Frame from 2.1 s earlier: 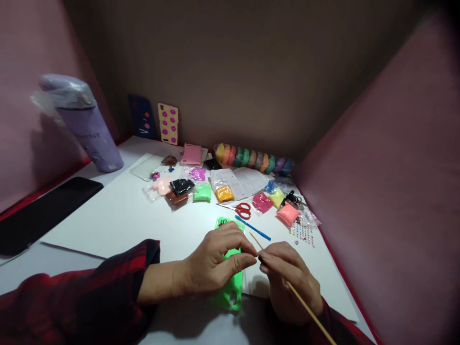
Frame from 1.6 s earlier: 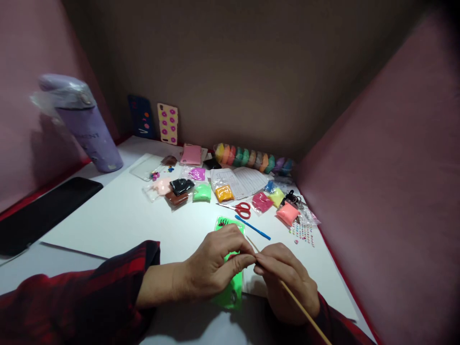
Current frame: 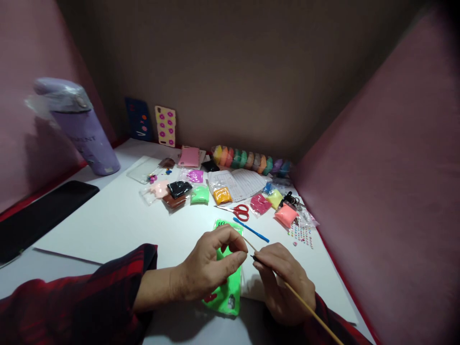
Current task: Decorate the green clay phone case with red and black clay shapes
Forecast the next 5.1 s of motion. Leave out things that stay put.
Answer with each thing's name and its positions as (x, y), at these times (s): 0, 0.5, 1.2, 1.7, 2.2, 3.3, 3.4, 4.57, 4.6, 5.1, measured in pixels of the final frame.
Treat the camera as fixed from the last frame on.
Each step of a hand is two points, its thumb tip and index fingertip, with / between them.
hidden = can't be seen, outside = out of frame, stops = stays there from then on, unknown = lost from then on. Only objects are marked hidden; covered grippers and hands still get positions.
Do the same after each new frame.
long wooden skewer: (295, 292) (302, 290) (297, 283) (299, 283) (299, 283) (316, 289) (316, 289) (315, 293) (315, 294) (299, 292)
small lump of black clay: (256, 258) (263, 258) (284, 275) (283, 274) (281, 273) (267, 271) (267, 272) (267, 273) (267, 273) (267, 265)
left hand: (245, 255)/(243, 260) (247, 242)/(244, 254) (237, 221)/(237, 234) (238, 222)/(238, 238) (238, 222)/(237, 238) (228, 215)/(231, 225) (228, 216)/(231, 226) (229, 216)/(231, 226) (229, 216)/(231, 226) (235, 225)/(237, 235)
right hand: (260, 262)/(255, 258) (267, 263)/(265, 257) (294, 285)/(287, 271) (295, 285)/(285, 271) (293, 284)/(283, 270) (267, 275)/(256, 271) (265, 274)/(256, 270) (266, 274)/(254, 273) (266, 274)/(253, 273) (272, 271)/(272, 263)

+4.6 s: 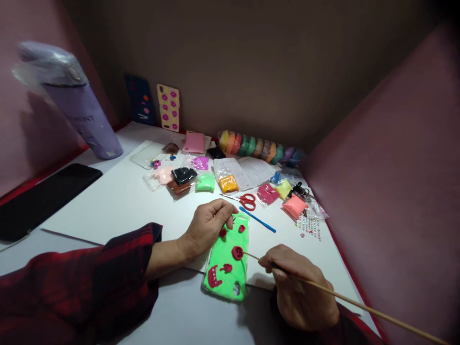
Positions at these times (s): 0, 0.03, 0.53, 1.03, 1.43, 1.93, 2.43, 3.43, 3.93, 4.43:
long wooden skewer: (331, 291) (331, 292) (312, 289) (299, 288) (297, 288) (303, 286) (305, 279) (297, 278) stops
small lump of black clay: (276, 266) (276, 266) (276, 258) (262, 251) (261, 254) (269, 253) (285, 265) hidden hidden hidden
left hand: (236, 205)/(237, 216) (236, 205)/(237, 216) (242, 215)/(244, 225) (261, 251)/(262, 263) (262, 252)/(259, 265) (250, 229)/(242, 252) (245, 212)/(236, 217) (244, 210)/(236, 219) (246, 210)/(238, 221) (245, 210)/(242, 227)
right hand: (275, 267)/(261, 265) (275, 267)/(261, 265) (281, 264)/(283, 258) (268, 260)/(264, 252) (266, 262)/(262, 255) (274, 255)/(272, 253) (286, 269)/(289, 264) (292, 279)/(290, 275) (292, 280)/(290, 276) (290, 277)/(284, 270)

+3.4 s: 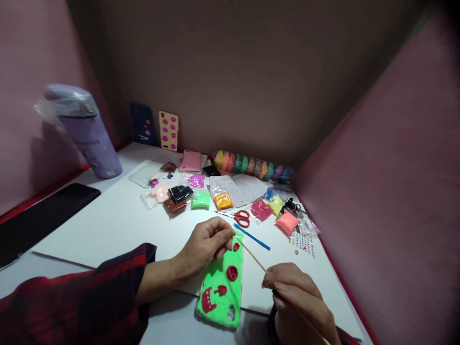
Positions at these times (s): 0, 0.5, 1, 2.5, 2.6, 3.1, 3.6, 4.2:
long wooden skewer: (286, 294) (286, 294) (284, 295) (307, 311) (306, 310) stops
left hand: (237, 227)/(230, 237) (239, 227)/(232, 238) (238, 227)/(236, 245) (231, 224)/(232, 236) stops
right hand: (282, 297)/(278, 291) (282, 298)/(278, 292) (281, 294)/(273, 286) (273, 292)/(261, 288) (271, 290)/(260, 285) (269, 292)/(259, 287) stops

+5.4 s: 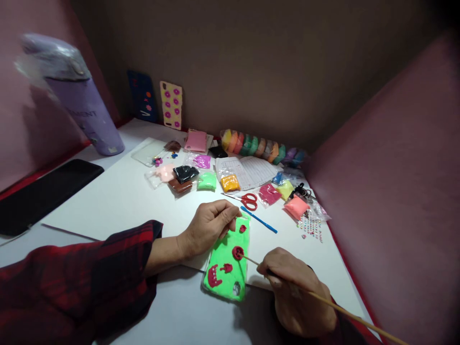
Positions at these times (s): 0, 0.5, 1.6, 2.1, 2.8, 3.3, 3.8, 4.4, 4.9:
long wooden skewer: (322, 299) (323, 300) (282, 304) (300, 324) (288, 306) (287, 306) (287, 308) (289, 306) (327, 310)
small lump of black clay: hidden hidden hidden (261, 261) (258, 256) (256, 254) (255, 255) (262, 258) (311, 266)
left hand: (240, 207)/(239, 220) (240, 206)/(239, 219) (248, 230)/(248, 234) (258, 259)/(259, 263) (255, 259)/(252, 270) (256, 250)/(249, 264) (256, 252)/(249, 261) (247, 240)/(241, 255) (247, 230)/(241, 231)
right hand: (275, 275)/(262, 270) (277, 274)/(265, 270) (281, 250)/(279, 251) (272, 268)/(267, 270) (259, 260)/(259, 260) (258, 259)/(257, 259) (258, 259)/(258, 259) (261, 258)/(261, 262) (319, 270)/(309, 264)

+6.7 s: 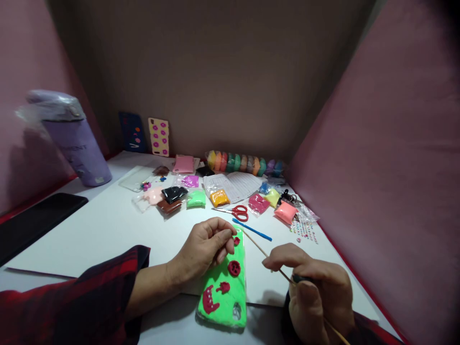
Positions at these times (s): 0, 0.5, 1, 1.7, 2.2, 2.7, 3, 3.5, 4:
long wooden skewer: (289, 280) (294, 272) (291, 276) (286, 283) (286, 283) (285, 281) (284, 281) (284, 278) (292, 291)
small lump of black clay: (299, 278) (300, 272) (298, 279) (295, 290) (294, 287) (292, 286) (292, 286) (290, 281) (259, 263)
left hand: (238, 228)/(235, 234) (241, 232)/(236, 238) (236, 226)/(232, 236) (238, 227)/(235, 234) (240, 230)/(232, 247) (238, 231)/(236, 242) (240, 233)/(237, 240) (241, 236)/(237, 245) (255, 246)/(248, 262)
right hand: (307, 284)/(300, 276) (304, 274)/(297, 269) unknown

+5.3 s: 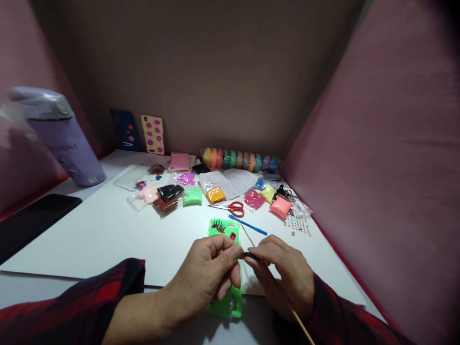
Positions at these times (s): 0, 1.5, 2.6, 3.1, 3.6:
small lump of black clay: (249, 255) (252, 255) (276, 269) (273, 272) (276, 273)
left hand: (246, 242)/(240, 269) (242, 234)/(234, 246) (228, 217)/(226, 232) (229, 217)/(227, 233) (220, 206)/(215, 231)
right hand: (250, 260)/(248, 257) (254, 259)/(250, 257) (277, 273)/(261, 269) (275, 277)/(254, 272) (276, 277)/(259, 273)

